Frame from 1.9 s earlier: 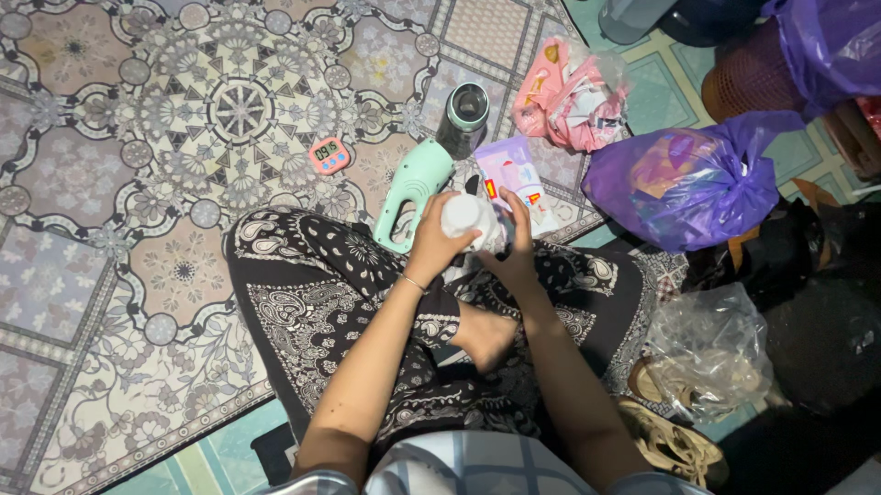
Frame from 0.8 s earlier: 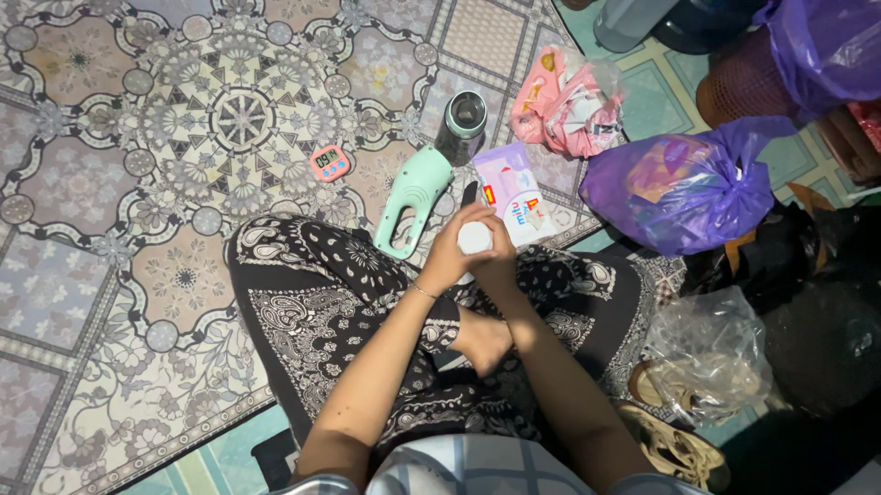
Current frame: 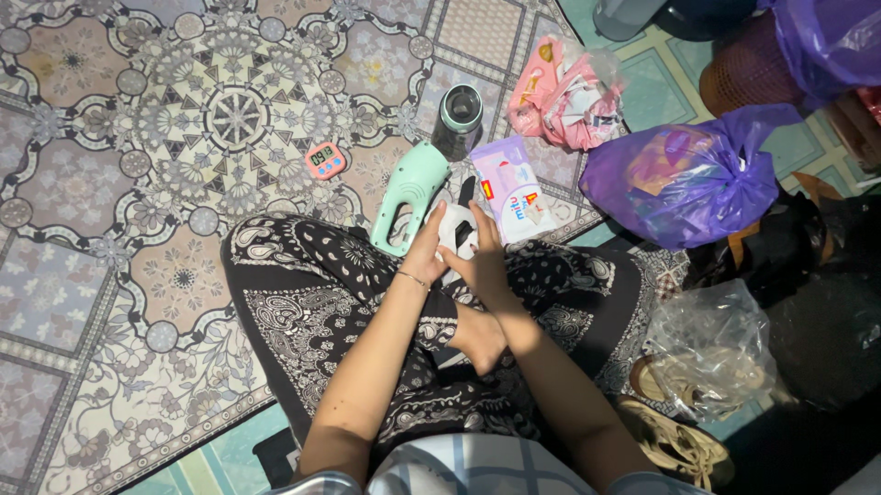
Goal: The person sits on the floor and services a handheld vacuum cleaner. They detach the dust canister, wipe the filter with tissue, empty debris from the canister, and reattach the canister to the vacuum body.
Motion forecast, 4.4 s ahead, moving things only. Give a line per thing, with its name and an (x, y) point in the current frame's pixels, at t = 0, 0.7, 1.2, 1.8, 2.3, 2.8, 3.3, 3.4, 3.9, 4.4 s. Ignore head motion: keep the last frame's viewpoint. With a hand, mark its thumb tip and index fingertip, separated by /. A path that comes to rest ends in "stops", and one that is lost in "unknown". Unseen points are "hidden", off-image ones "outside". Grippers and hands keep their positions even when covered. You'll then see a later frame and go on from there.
white filter wrapped in tissue: (457, 234) (499, 202) (495, 208) (542, 210) (492, 225) (472, 227) (468, 226) stops
clear dust canister with mint rim: (457, 121) (457, 121) (459, 121) (406, 158) (413, 204) (434, 209) (436, 209) (434, 208) (449, 216) (449, 210)
left hand: (443, 199)/(463, 209) (466, 217)/(473, 222) (478, 131)/(445, 65) (357, 157)/(366, 144) (368, 183)/(394, 173) (402, 202)/(387, 184) (404, 204)/(385, 185) (403, 204)/(385, 186) (423, 211)/(400, 184) (434, 211)/(417, 195)
right hand: (442, 251)/(473, 202) (514, 208)/(519, 183) (517, 204)/(504, 190) (575, 216)/(550, 178) (502, 243)/(526, 194) (471, 252)/(492, 224) (472, 252)/(470, 239) (478, 246)/(476, 241) (476, 242)/(470, 224) (465, 265)/(465, 244)

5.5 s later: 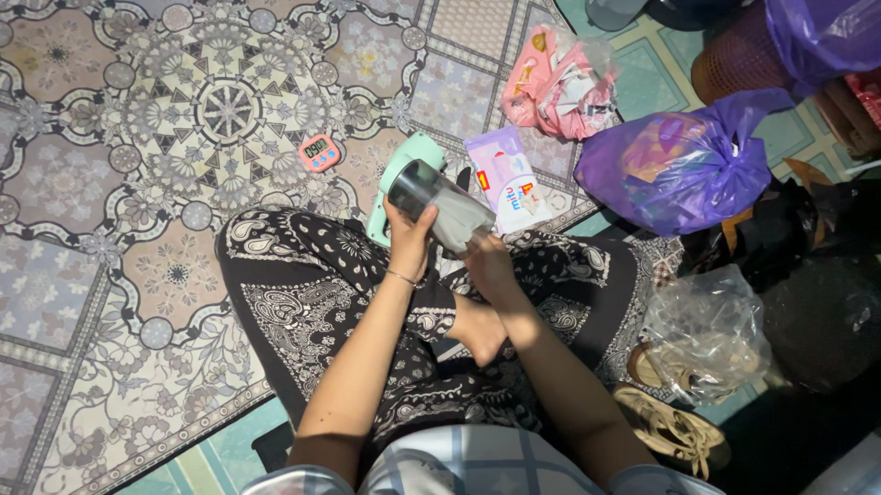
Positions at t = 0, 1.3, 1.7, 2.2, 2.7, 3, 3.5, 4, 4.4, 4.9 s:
white filter wrapped in tissue: (461, 220) (470, 221) (468, 221) (468, 221) (465, 220) (466, 221) (460, 222) (475, 228) (466, 225) (481, 230)
clear dust canister with mint rim: (439, 205) (422, 196) (421, 196) (431, 199) (441, 205) (446, 205) (445, 210) (447, 214) (447, 210) (405, 190)
left hand: (434, 208)/(399, 182) (413, 200)/(387, 176) (409, 199)/(382, 176) (423, 203)/(392, 177) (434, 213)/(400, 178) (439, 214)/(406, 177) (445, 224)/(408, 171) (454, 246)/(414, 174) (450, 237)/(409, 178) (400, 208)/(374, 178)
right hand: (474, 229)/(465, 222) (488, 227)/(471, 220) (486, 225)/(471, 221) (484, 232)/(468, 223) (479, 232)/(464, 229) (473, 244)/(464, 236) (473, 249)/(467, 242) (491, 225)/(468, 216) (484, 227)/(463, 215) (500, 223)/(479, 212)

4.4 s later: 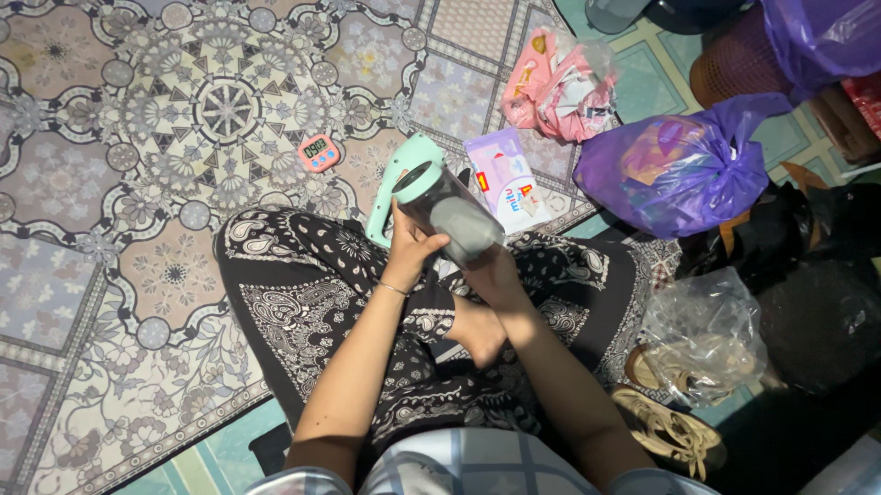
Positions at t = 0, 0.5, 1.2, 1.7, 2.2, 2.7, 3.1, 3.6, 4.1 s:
white filter wrapped in tissue: (465, 226) (480, 231) (529, 215) (518, 215) (521, 215) (520, 218) (488, 239) (487, 242) (486, 226)
clear dust canister with mint rim: (447, 212) (405, 191) (449, 229) (448, 203) (460, 190) stops
left hand: (449, 238)/(408, 178) (399, 209)/(373, 178) (426, 196)/(459, 213) (417, 183)/(461, 195) (429, 168)/(469, 202) (417, 205)/(414, 203) (493, 213)/(497, 206) (501, 222)/(465, 192) (512, 246)/(469, 188)
right hand: (482, 228)/(462, 216) (499, 224)/(478, 213) (551, 210)/(530, 193) (538, 209)/(517, 195) (540, 207)/(517, 195) (543, 213)/(518, 197) (507, 225)/(484, 216) (483, 245)/(480, 228) (479, 246)/(480, 219)

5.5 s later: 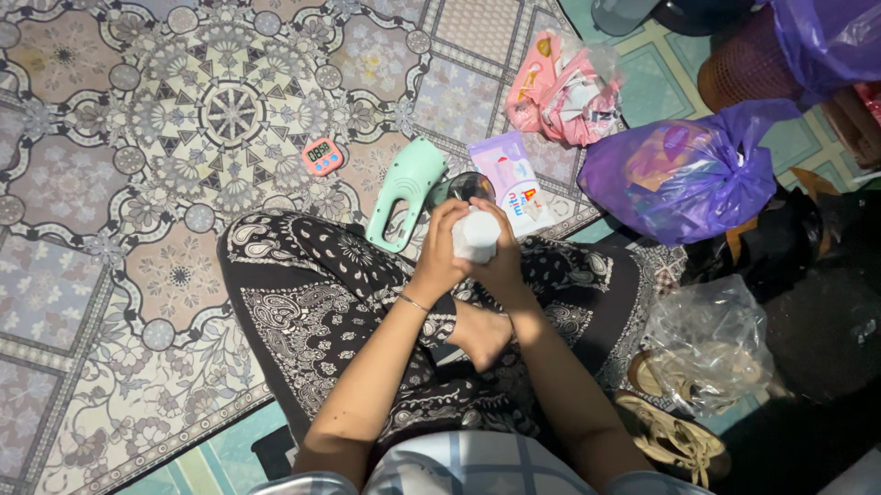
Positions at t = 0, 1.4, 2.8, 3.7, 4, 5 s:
white filter wrapped in tissue: (476, 235) (532, 204) (480, 225) (478, 215) (473, 213) (450, 209)
left hand: (478, 244)/(463, 209) (502, 269)/(510, 218) (455, 205)/(429, 193) (468, 218)/(423, 184) (461, 223)/(423, 181) (468, 230)/(429, 165)
right hand: (451, 259)/(482, 202) (551, 209)/(507, 193) (465, 252)/(500, 218) (483, 235)/(478, 234) (479, 238)/(476, 237) (442, 239)/(473, 220)

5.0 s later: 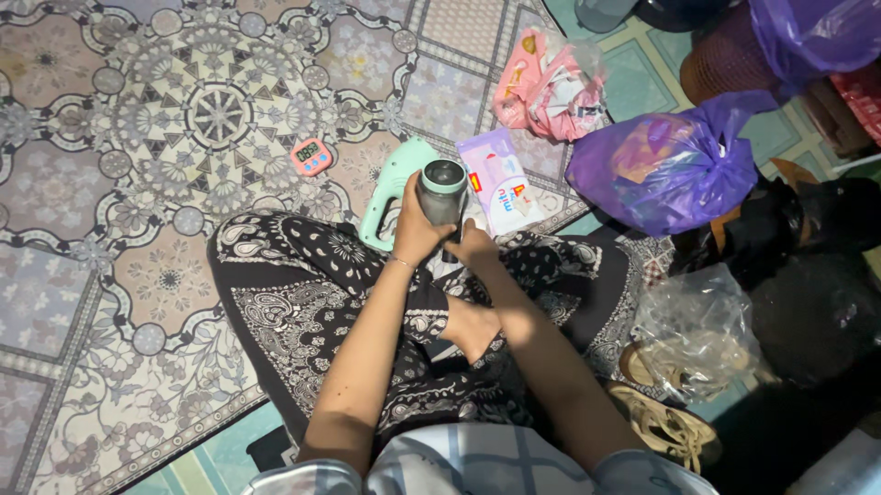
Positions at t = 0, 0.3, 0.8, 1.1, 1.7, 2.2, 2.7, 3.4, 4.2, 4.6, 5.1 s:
white filter wrapped in tissue: (440, 208) (436, 202) (445, 204) (439, 203) (425, 209) (443, 230) (447, 228) (447, 243) (459, 224) hidden hidden
clear dust canister with mint rim: (442, 194) (433, 187) (432, 192) (425, 189) (415, 193) (444, 210) (446, 211) (444, 227) (458, 226) (447, 236) (453, 239)
black crevice nozzle: (456, 234) (468, 196) (462, 179) (465, 188) (471, 182) (447, 134) (407, 148) (430, 147) (366, 173) (377, 175) (417, 176)
left hand: (459, 228)/(419, 164) (459, 218)/(406, 162) (438, 202)/(417, 171) (432, 197)/(404, 166) (432, 210)/(392, 164) (435, 219)/(446, 188) (452, 232)/(439, 177) (413, 186)/(435, 168) (396, 182)/(396, 164) (419, 196)/(420, 172) (437, 207)/(444, 192)
right hand: (433, 238)/(464, 219) (460, 229)/(488, 209) (452, 235)/(443, 222) (477, 219)/(468, 212) (457, 210)/(466, 211) (466, 195)/(463, 178) (471, 203)/(457, 183) (446, 240)/(456, 188) (448, 263)/(478, 203) (442, 265)/(464, 206) (445, 271)/(460, 211)

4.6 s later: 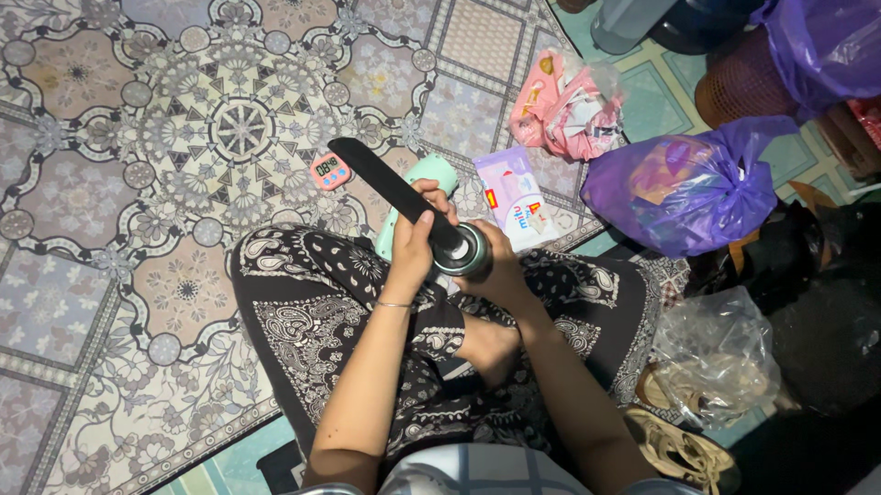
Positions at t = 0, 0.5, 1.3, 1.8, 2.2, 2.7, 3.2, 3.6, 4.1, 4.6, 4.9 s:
clear dust canister with mint rim: (461, 252) (467, 255) (466, 236) (458, 231) (461, 234) (463, 238) (459, 242) (457, 229) (461, 226) (467, 239) (462, 238)
black crevice nozzle: (394, 190) (433, 191) (466, 214) (475, 211) (479, 209) (478, 218) (487, 220) (486, 214) (485, 206) (492, 229) (481, 210)
left hand: (435, 211)/(436, 188) (453, 222)/(460, 208) (463, 232)/(458, 206) (466, 263)/(445, 207) (471, 262)/(455, 212) (469, 268)/(464, 212) (468, 272)/(461, 215) (464, 249)/(471, 198) (479, 212)/(472, 179) (432, 208)/(391, 179) (440, 209)/(402, 193)
right hand: (454, 280)/(477, 221) (457, 285)/(473, 226) (456, 259)/(461, 204) (460, 236)/(468, 211) (467, 236)/(470, 217) (471, 247)/(468, 215) (465, 210)/(468, 219) (464, 198)/(467, 208) (459, 190)/(464, 193) (453, 250)/(466, 208) (443, 257)/(463, 200)

